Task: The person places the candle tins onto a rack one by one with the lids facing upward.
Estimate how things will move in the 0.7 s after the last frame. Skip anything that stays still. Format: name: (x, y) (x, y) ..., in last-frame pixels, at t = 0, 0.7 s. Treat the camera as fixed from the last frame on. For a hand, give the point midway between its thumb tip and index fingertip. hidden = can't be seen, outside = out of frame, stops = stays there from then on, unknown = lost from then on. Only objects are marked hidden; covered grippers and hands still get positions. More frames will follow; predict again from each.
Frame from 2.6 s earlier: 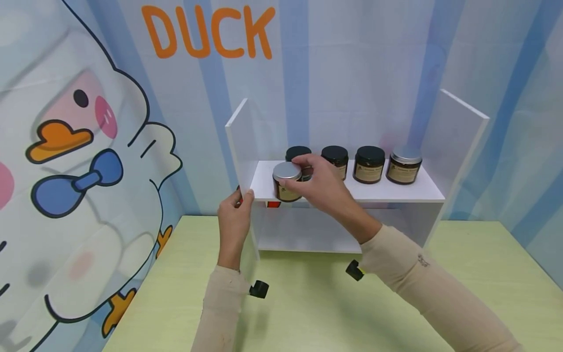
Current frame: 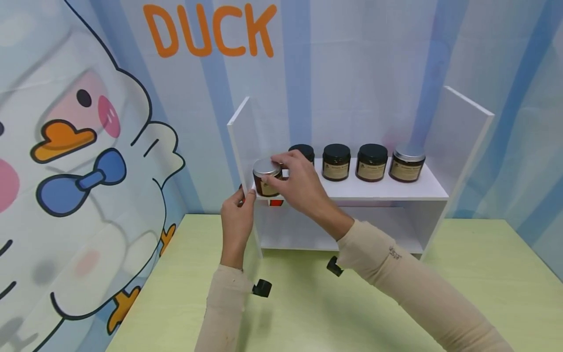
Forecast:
right hand: (268, 169) (306, 194)

